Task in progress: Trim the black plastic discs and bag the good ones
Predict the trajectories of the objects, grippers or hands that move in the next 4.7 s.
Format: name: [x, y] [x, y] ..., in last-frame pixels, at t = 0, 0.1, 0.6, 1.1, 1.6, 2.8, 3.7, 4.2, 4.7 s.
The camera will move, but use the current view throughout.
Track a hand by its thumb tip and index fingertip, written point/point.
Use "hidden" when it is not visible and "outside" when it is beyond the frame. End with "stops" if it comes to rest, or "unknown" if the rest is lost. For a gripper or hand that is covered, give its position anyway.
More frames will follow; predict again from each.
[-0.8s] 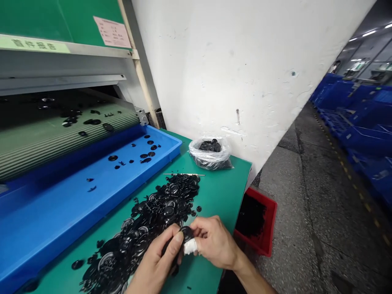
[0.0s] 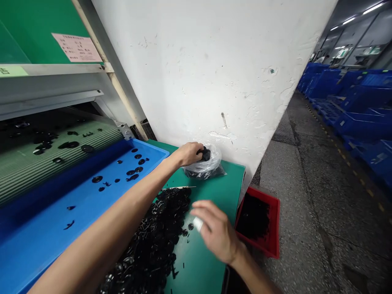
small clear plastic bag of black discs: [203, 164] [203, 164] [199, 162] [200, 155] [200, 171] stops
left hand: [207, 153]/[207, 150] [208, 155]/[209, 150] [189, 148]/[188, 144] [184, 146]/[181, 143] [136, 208]/[144, 208] outside outside outside outside
right hand: [204, 219]/[189, 214] [216, 193]/[205, 188] [214, 154]/[215, 155] [213, 148]/[212, 150] [190, 238]/[176, 241] outside outside outside outside

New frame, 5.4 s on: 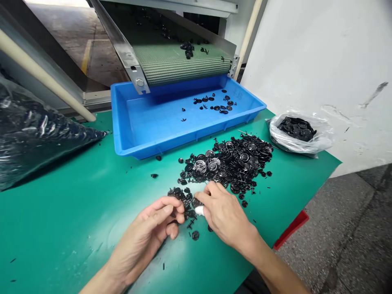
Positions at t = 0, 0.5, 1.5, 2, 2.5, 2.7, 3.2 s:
handful of black plastic discs: [179, 212] [191, 221] [192, 230] [196, 223] [190, 219] [187, 214] [178, 215]
black plastic disc: hidden [200, 202] [200, 202] [201, 220] [195, 214] hidden hidden
left hand: [177, 203]/[181, 207] [197, 222]/[198, 220] [195, 219]/[198, 243] [194, 212]/[199, 221] [195, 203]/[197, 225] [193, 198]/[199, 203] [190, 193]/[192, 199]
right hand: [207, 206]/[199, 205] [208, 221]/[200, 216] [211, 208]/[203, 210] [212, 218]/[194, 215] [213, 183]/[207, 186] [220, 171]/[211, 168] [220, 172]/[211, 170]

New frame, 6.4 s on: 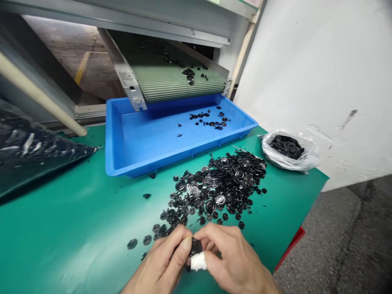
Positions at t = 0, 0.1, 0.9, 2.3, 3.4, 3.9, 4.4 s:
handful of black plastic discs: [194, 249] [189, 250] [128, 248] [161, 240] [169, 253] [177, 262] [161, 256]
left hand: [193, 239]/[188, 269] [190, 237]/[183, 272] [143, 219]/[151, 228] [165, 224]/[167, 246] [181, 245]/[184, 246] [187, 245]/[185, 270] [174, 234]/[181, 239]
right hand: [209, 254]/[192, 250] [205, 252]/[186, 249] [185, 188]/[179, 192] [193, 201]/[183, 203] [187, 247]/[185, 240] [196, 243]/[189, 257] [201, 192]/[191, 189]

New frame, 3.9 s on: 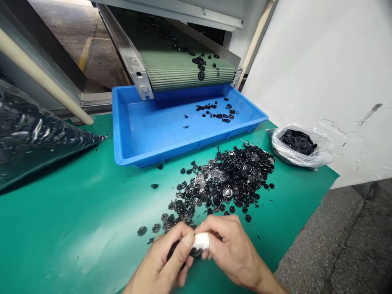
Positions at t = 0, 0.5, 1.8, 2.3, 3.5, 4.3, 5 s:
handful of black plastic discs: [187, 249] [173, 243] [191, 245] [185, 243] [181, 237] [176, 266] [178, 241]
left hand: [197, 234]/[195, 257] [184, 223]/[191, 228] [193, 232]/[192, 255] [191, 226]/[200, 233] [189, 219]/[191, 219] [190, 240]/[196, 249] [191, 227]/[189, 239]
right hand: [205, 232]/[198, 246] [209, 184]/[199, 181] [202, 240]/[190, 246] [205, 180]/[194, 180] [206, 205]/[193, 206] [205, 194]/[198, 196] [205, 238]/[190, 239]

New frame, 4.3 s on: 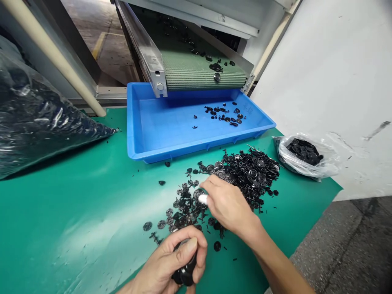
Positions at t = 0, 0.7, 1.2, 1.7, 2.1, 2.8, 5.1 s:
handful of black plastic discs: [186, 262] [186, 238] [197, 237] [186, 238] [181, 238] [199, 253] [195, 252]
left hand: [199, 238]/[204, 248] [200, 225]/[196, 237] [202, 228]/[198, 251] [199, 219]/[202, 226] [197, 219]/[197, 222] unknown
right hand: [213, 195]/[205, 196] [212, 238]/[198, 237] [212, 239]/[192, 233] [216, 177]/[210, 178] [227, 190]/[215, 185] [211, 236]/[201, 245] [248, 204]/[230, 196]

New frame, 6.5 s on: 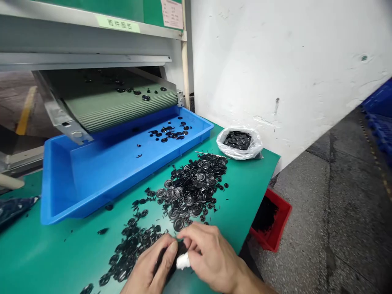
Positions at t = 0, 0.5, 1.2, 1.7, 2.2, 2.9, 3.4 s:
handful of black plastic discs: [173, 255] [176, 191] hidden hidden hidden hidden hidden
black plastic disc: hidden hidden hidden hidden hidden [158, 258] [149, 262]
left hand: [181, 245]/[175, 265] [197, 183]/[187, 200] [235, 130]/[242, 131] [146, 212]/[158, 212] [141, 256]/[151, 252] [150, 254]/[155, 269] [142, 258]/[148, 265]
right hand: [192, 253]/[174, 247] [199, 215]/[188, 208] [191, 236]/[191, 246] [200, 209]/[189, 208] [184, 221]/[179, 227] [173, 260]/[154, 254] [159, 272]/[139, 257]

